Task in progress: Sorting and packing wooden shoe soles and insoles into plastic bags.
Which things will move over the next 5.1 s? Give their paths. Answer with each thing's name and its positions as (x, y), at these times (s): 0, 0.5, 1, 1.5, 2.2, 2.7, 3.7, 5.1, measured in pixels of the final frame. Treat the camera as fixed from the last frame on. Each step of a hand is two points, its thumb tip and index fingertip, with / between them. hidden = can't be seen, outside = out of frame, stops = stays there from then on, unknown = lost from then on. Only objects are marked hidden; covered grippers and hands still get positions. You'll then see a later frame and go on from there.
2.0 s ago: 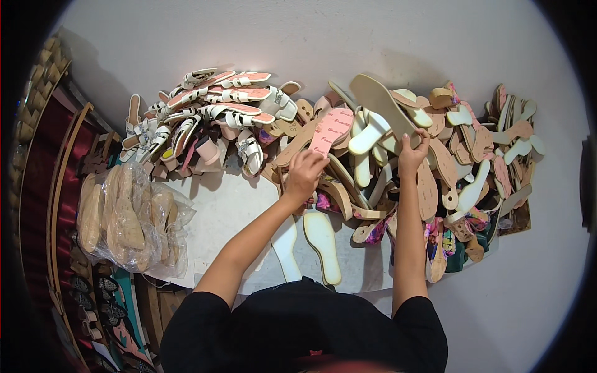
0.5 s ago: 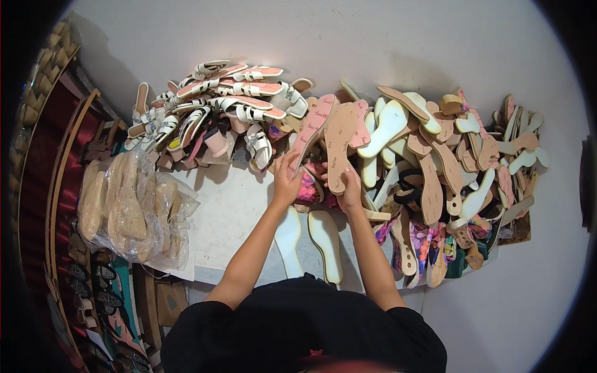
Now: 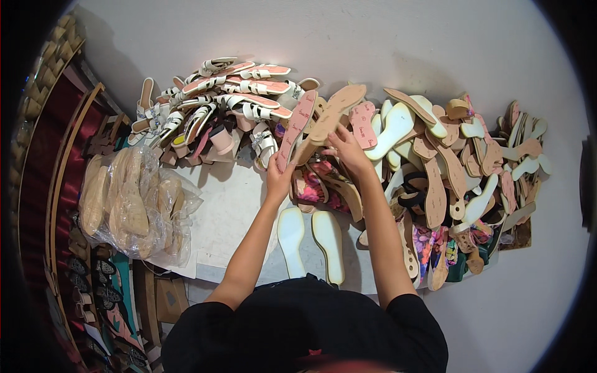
pink printed insole with olive back: (297, 129) (304, 132) (307, 129) (298, 129) (290, 163) (284, 197) (293, 211) (322, 233)
tan printed insole with olive back: (329, 117) (322, 131) stops
pink printed insole with olive back: (364, 124) (360, 123) (367, 120) (316, 142) (300, 167) (290, 199) (300, 212) (328, 233)
white insole with yellowish edge: (328, 245) (328, 245) (328, 245) (328, 245) (326, 241) (339, 237) (354, 205) (339, 124)
pink printed insole with olive back: hidden hidden hidden hidden hidden (329, 239) (320, 241) (311, 227)
left hand: (292, 163)/(282, 153) (294, 166)/(287, 160) (302, 162)/(301, 151) (304, 159)/(309, 145) (305, 189)/(299, 171) (288, 213)/(288, 204) (305, 232)/(303, 220) (293, 235)/(279, 219)
right hand: (331, 133)/(329, 124) (356, 143)/(371, 132) (382, 152)/(367, 144) (328, 181)/(333, 164) (326, 234)/(340, 220) (334, 245)/(331, 236) (343, 231)/(356, 225) (314, 250)/(342, 235)

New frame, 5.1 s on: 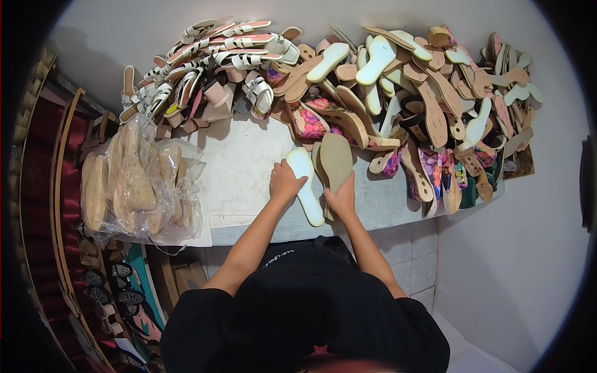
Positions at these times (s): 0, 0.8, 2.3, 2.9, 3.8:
pink printed insole with olive back: (337, 170) (327, 187) (317, 184) stops
white insole with tan face: (305, 186) (267, 186) (308, 71) (305, 72) (300, 72)
pink printed insole with olive back: (319, 165) (342, 170) hidden hidden hidden
tan printed insole: (387, 36) (387, 36) (387, 36) (388, 33) (401, 56)
white foam insole: (376, 61) (376, 61) (376, 61) (376, 61) (375, 8)
left hand: (303, 178)/(286, 164) (261, 154)/(289, 157) (322, 69)/(293, 44) (329, 48)/(331, 37) (304, 16)/(300, 17)
right hand: (327, 189)/(352, 169) (338, 194)/(312, 188) (324, 162)/(345, 147) (394, 49)/(406, 38) (401, 52)/(388, 46)

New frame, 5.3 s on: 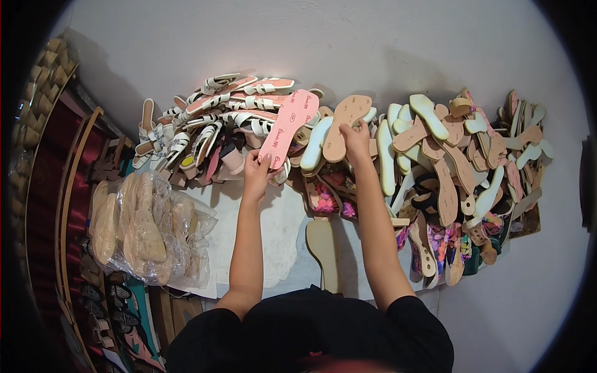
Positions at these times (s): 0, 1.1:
tan printed insole: (344, 126) (361, 107)
white foam insole: (365, 118) (366, 90)
right hand: (343, 124)/(354, 119) (395, 92)/(392, 92)

